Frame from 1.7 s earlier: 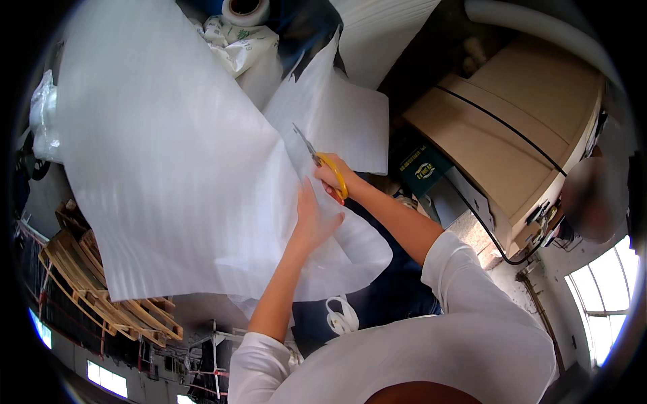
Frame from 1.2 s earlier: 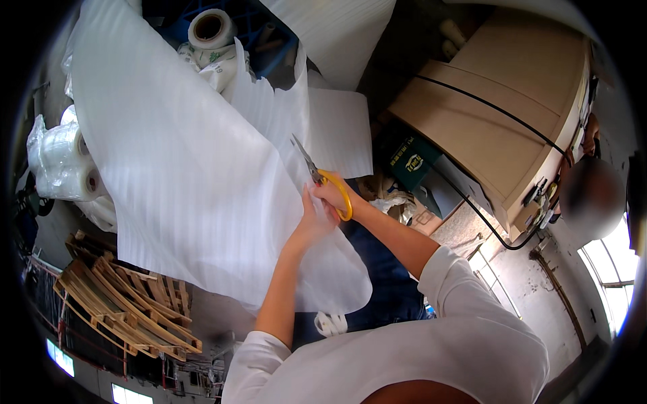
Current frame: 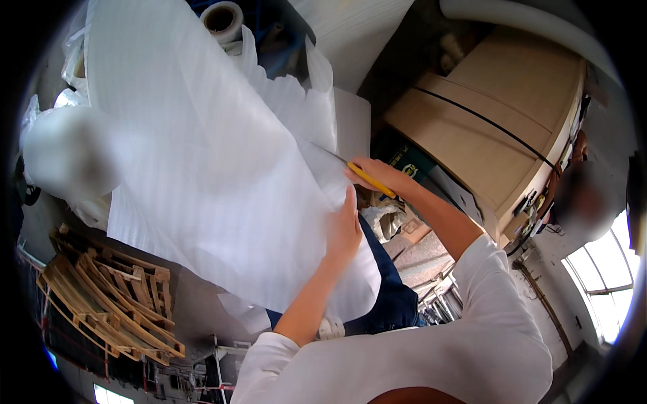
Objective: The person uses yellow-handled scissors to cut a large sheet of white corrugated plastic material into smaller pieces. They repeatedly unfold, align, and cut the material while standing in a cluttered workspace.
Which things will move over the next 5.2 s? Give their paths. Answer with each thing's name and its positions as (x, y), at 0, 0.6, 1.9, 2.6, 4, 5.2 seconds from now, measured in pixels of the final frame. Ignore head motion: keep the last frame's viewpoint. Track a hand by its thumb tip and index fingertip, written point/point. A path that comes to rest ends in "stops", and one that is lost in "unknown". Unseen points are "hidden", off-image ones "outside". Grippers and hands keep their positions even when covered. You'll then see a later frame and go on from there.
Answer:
yellow-handled scissors: (355, 169) (365, 179) (342, 166) (308, 133) (322, 108) (336, 155)
large white corrugated foam sheet: (217, 172) (229, 179) (209, 195) (216, 200) (201, 191) (164, 171)
left hand: (355, 214)/(349, 187) (369, 232)/(370, 206) (366, 239)/(369, 212) (370, 252)/(376, 223) (351, 274)/(362, 250) (241, 283)/(222, 273)
right hand: (345, 176)/(353, 174) (357, 184)/(366, 183) (329, 172)/(347, 174) (292, 134)/(308, 140) (321, 112)/(317, 121) (333, 150)/(343, 150)

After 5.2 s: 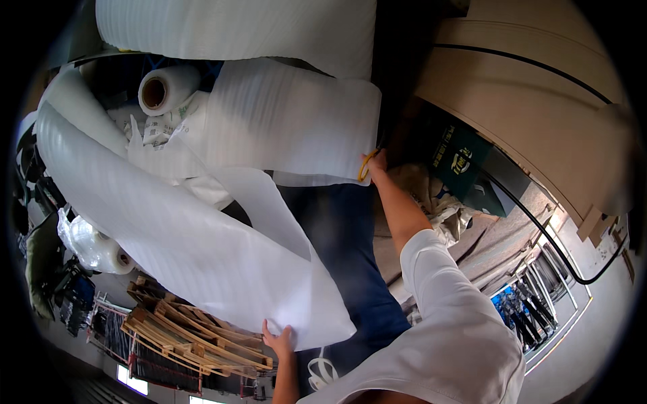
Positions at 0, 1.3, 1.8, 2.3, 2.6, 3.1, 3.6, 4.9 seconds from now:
yellow-handled scissors: (370, 160) hidden hidden hidden (615, 285) outside outside (497, 372)
large white corrugated foam sheet: (187, 242) outside (105, 306) (80, 290) outside (223, 398) (251, 371) outside
left hand: (285, 327)/(267, 319) outside unknown

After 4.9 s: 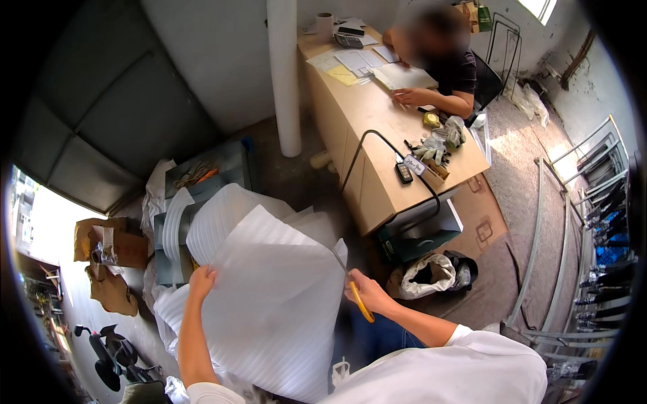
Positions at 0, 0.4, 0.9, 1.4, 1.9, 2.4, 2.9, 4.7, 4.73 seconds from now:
yellow-handled scissors: (352, 285) (368, 267) (332, 292) (221, 289) (219, 291) (213, 276) (269, 267) (276, 322) (276, 322)
large white corrugated foam sheet: (268, 308) (267, 302) (262, 318) (256, 345) (259, 338) (259, 330) (247, 318) (255, 315) (255, 316)
left hand: (214, 274)/(212, 273) (208, 270)/(206, 272) (221, 284)/(217, 282) (230, 298)/(229, 296) (227, 302)/(226, 298) (193, 312)/(190, 306) (182, 306)/(180, 304) (189, 325)/(190, 326) (189, 327)/(190, 328)
right hand: (347, 291)/(352, 283) (360, 274)/(364, 268) (327, 300)/(327, 288) (226, 293)/(223, 283) (222, 294)/(222, 286) (222, 279)/(221, 270) (270, 273)/(268, 265) (273, 327)/(277, 329) (273, 326)/(277, 329)

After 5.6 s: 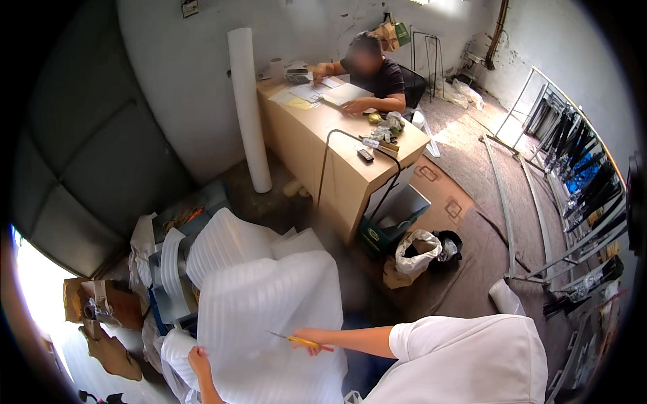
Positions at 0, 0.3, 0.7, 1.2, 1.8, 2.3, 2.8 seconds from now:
yellow-handled scissors: (295, 339) (286, 340) (283, 330) (215, 334) (212, 298) (196, 259) (214, 292)
large white corrugated foam sheet: (268, 328) (271, 326) (270, 335) (270, 353) (259, 361) (254, 338) (266, 345)
left hand: (201, 351)/(201, 350) (199, 340)/(197, 338) (197, 331)/(196, 328) (217, 368)/(219, 364) (206, 384)/(205, 379) (191, 355)/(189, 352) (192, 350)/(193, 350)
right hand: (294, 345)/(299, 347) (283, 346)/(293, 352) (283, 337)/(291, 343) (221, 334)/(215, 329) (223, 300)/(222, 301) (202, 265)/(201, 255) (216, 294)/(218, 287)

